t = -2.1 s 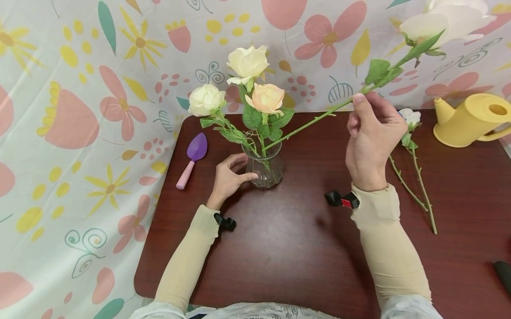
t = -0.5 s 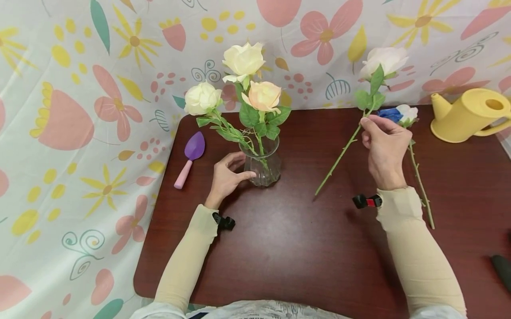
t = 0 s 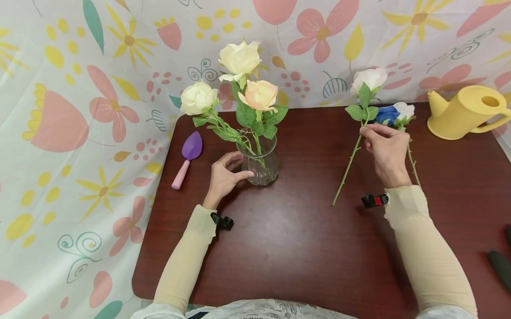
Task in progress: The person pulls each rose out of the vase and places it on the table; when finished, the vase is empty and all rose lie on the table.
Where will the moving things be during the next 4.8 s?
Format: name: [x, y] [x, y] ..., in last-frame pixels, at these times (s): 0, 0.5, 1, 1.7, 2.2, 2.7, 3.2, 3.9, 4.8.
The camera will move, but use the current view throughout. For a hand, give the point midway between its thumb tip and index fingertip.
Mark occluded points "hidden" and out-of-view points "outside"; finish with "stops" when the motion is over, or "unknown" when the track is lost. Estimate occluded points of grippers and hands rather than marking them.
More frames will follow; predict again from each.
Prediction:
white rose: [362, 130] [365, 139] [366, 145] [369, 148] [368, 148] [365, 148] stops
right hand: [369, 126] [371, 136] [374, 141] [374, 146] [374, 146] [374, 144] [364, 137] [329, 138] [265, 137]

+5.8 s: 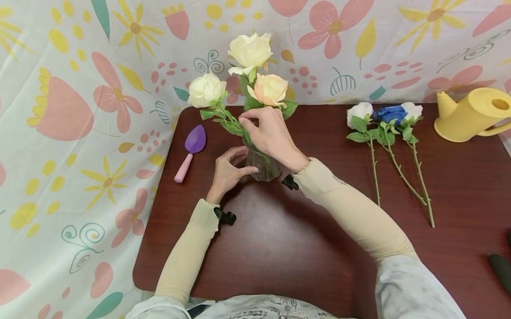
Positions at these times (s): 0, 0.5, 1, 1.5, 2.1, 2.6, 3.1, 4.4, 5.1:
cream rose: [232, 123] [233, 125] [235, 124] [243, 120] [257, 113] [270, 105] [290, 93] [337, 86] [375, 80]
right hand: [247, 119] [246, 127] [247, 126] [256, 125] [269, 118] [281, 111] [298, 101] [348, 85] [391, 77]

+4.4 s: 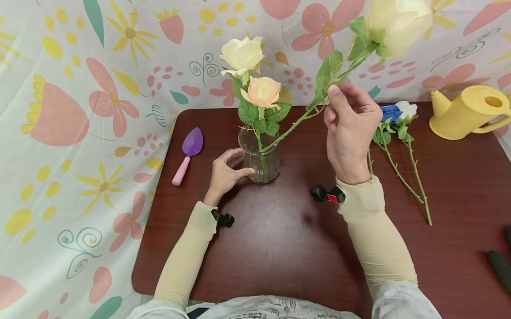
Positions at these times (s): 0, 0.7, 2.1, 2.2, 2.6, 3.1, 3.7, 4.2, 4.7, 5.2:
cream rose: [331, 87] [373, 80] [356, 119] [353, 122] [347, 132] [341, 140] [340, 144] [340, 146] [333, 149] [327, 142]
right hand: [341, 85] [382, 77] [361, 110] [358, 113] [352, 122] [347, 131] [343, 136] [342, 138] [343, 138] [343, 133]

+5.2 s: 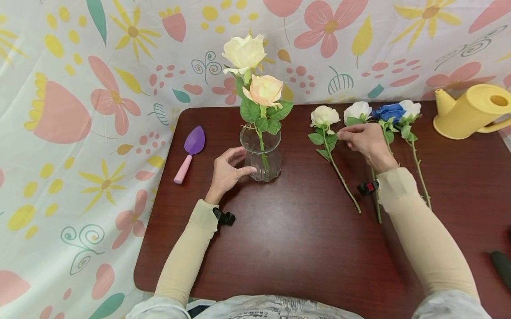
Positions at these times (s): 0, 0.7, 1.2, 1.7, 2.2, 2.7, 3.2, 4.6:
peach rose: [261, 118] [261, 118] [261, 118] [261, 118] [252, 125] [253, 124] stops
pale yellow rose: [244, 85] [244, 85] [244, 85] [244, 85] [229, 92] [230, 92] [231, 90] [229, 99]
right hand: [345, 133] [320, 124] [294, 116] [276, 116] [266, 123] [261, 121] [262, 119] [286, 110]

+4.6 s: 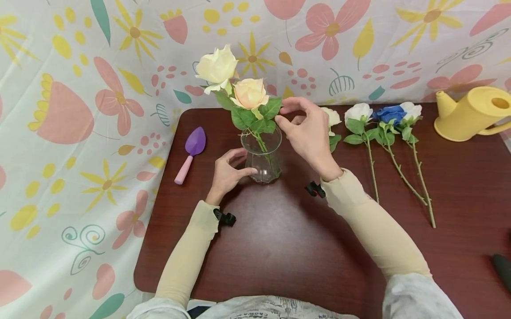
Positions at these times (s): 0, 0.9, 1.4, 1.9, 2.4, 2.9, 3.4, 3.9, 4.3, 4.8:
peach rose: [255, 122] [249, 124] [249, 124] [252, 117] [255, 112] [255, 110] [253, 112] [261, 108] [269, 100] [281, 89]
pale yellow rose: [230, 100] [226, 109] [225, 108] [225, 101] [228, 94] [227, 94] [229, 115] stops
right hand: [287, 111] [265, 140] [264, 136] [264, 129] [264, 128] [265, 127] [264, 129] [266, 123] [273, 114] [284, 100]

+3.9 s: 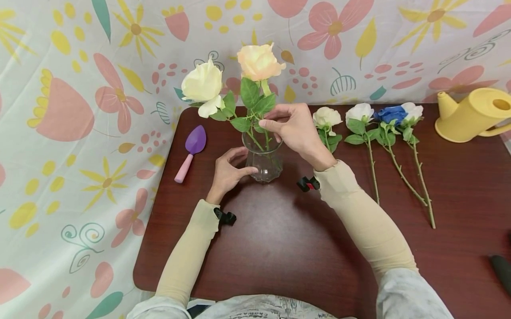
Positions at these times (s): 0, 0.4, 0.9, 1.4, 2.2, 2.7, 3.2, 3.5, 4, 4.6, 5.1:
peach rose: [263, 106] [272, 99] [287, 89] [325, 76] [346, 99] [324, 129] [313, 144] [312, 147] [312, 148] [310, 152] [310, 152]
right hand: [268, 122] [275, 113] [287, 99] [320, 82] [340, 104] [324, 129] [317, 145] [317, 147] [318, 150] [318, 139] [308, 125]

